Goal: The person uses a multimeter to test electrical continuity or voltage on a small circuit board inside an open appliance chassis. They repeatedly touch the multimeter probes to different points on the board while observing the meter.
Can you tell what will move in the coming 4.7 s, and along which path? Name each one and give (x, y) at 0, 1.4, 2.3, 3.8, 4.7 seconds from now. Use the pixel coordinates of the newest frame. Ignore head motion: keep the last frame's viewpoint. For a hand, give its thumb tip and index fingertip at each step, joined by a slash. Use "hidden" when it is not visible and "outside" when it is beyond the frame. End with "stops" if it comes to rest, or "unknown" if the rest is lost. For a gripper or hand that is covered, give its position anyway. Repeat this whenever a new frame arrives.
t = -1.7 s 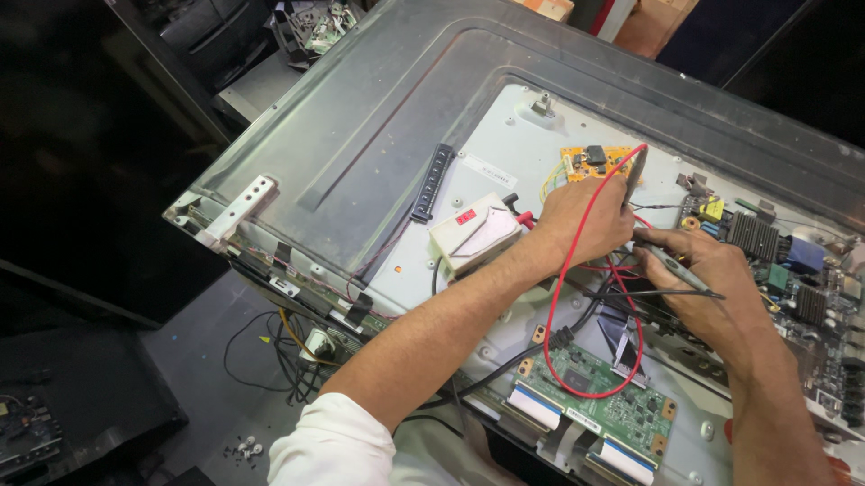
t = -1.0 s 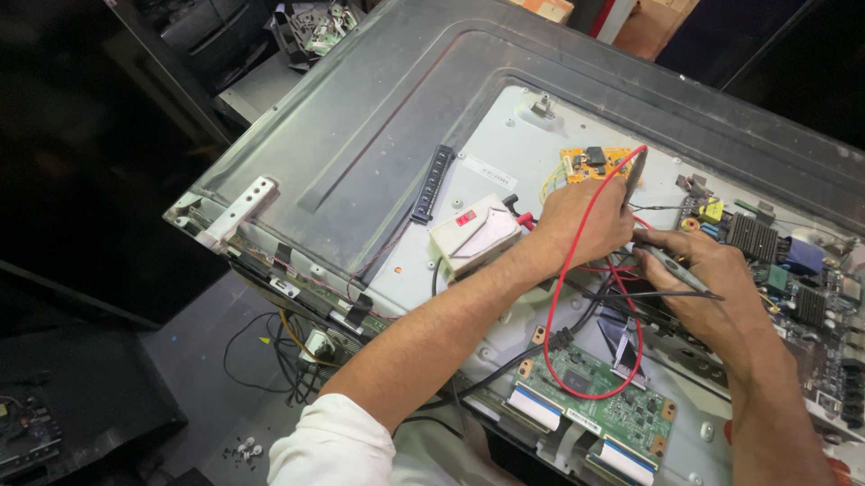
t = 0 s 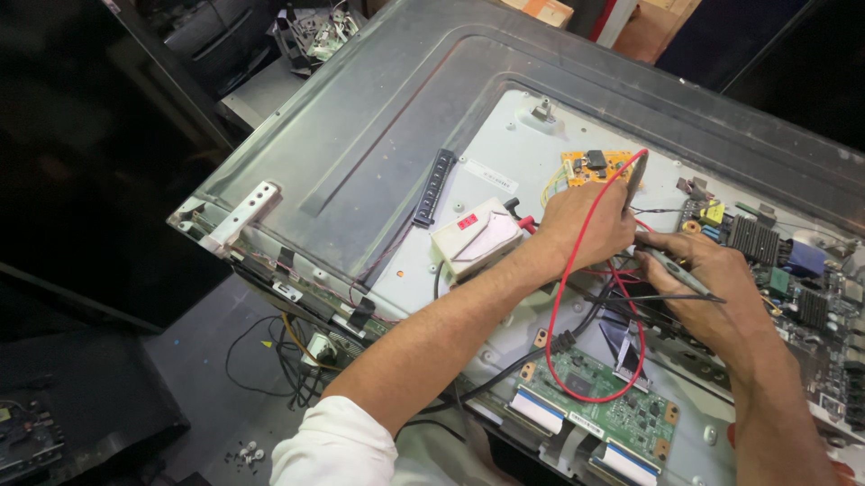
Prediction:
gray test probe with red lead: (634, 184) (630, 182) (630, 183) (618, 181) (615, 182)
gray test probe with black lead: (676, 270) (670, 269) (671, 271) (655, 266) (651, 266)
left hand: (624, 211)/(615, 209) (618, 211)/(607, 210) (620, 212)/(608, 208) (606, 209)/(598, 206) (602, 208)/(594, 207)
right hand: (646, 262)/(642, 236) (638, 262)/(636, 235) (637, 261)/(635, 235) (620, 257)/(623, 233) (614, 257)/(617, 232)

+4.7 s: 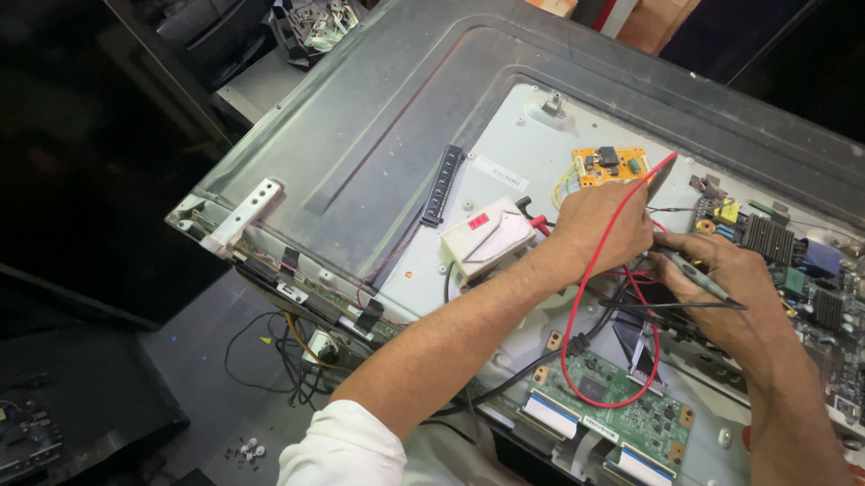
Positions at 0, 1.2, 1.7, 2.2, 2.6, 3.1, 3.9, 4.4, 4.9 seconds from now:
gray test probe with red lead: (655, 185) (656, 183) (656, 183) (654, 185) (653, 185) (656, 199) (729, 248) stops
gray test probe with black lead: (695, 275) (694, 273) (694, 273) (693, 273) (692, 273) (700, 288) (781, 345) (804, 355) (808, 352)
left hand: (641, 212)/(631, 210) (643, 212)/(631, 209) (643, 213)/(631, 209) (642, 215)/(630, 210) (641, 213)/(629, 209) (641, 223)/(652, 174) (740, 285)/(704, 276) (754, 287)/(717, 277) (754, 285)/(709, 279)
right hand: (655, 265)/(657, 237) (658, 264)/(659, 237) (655, 265)/(659, 238) (656, 265)/(657, 239) (654, 265)/(656, 238) (674, 278)/(664, 252) (774, 350)/(777, 322) (799, 365)/(802, 340) (801, 362)/(804, 335)

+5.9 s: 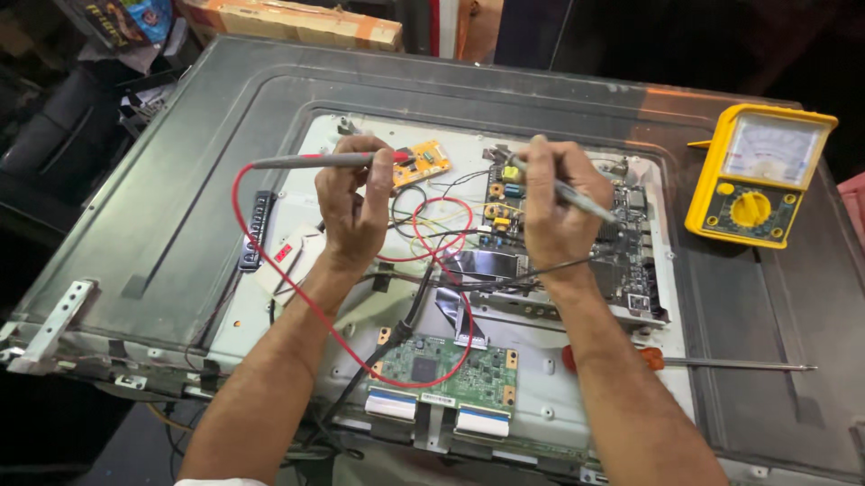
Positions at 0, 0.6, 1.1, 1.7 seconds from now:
gray test probe with red lead: (331, 161) (317, 157) (386, 166) (372, 353)
gray test probe with black lead: (568, 194) (564, 194) (523, 217) (402, 377)
left hand: (386, 156)/(386, 157) (370, 160)/(375, 174) (416, 192)/(408, 205) (233, 447)/(199, 446)
right hand: (537, 143)/(520, 160) (539, 142)/(515, 173) (481, 164)/(478, 170) (355, 347)/(365, 330)

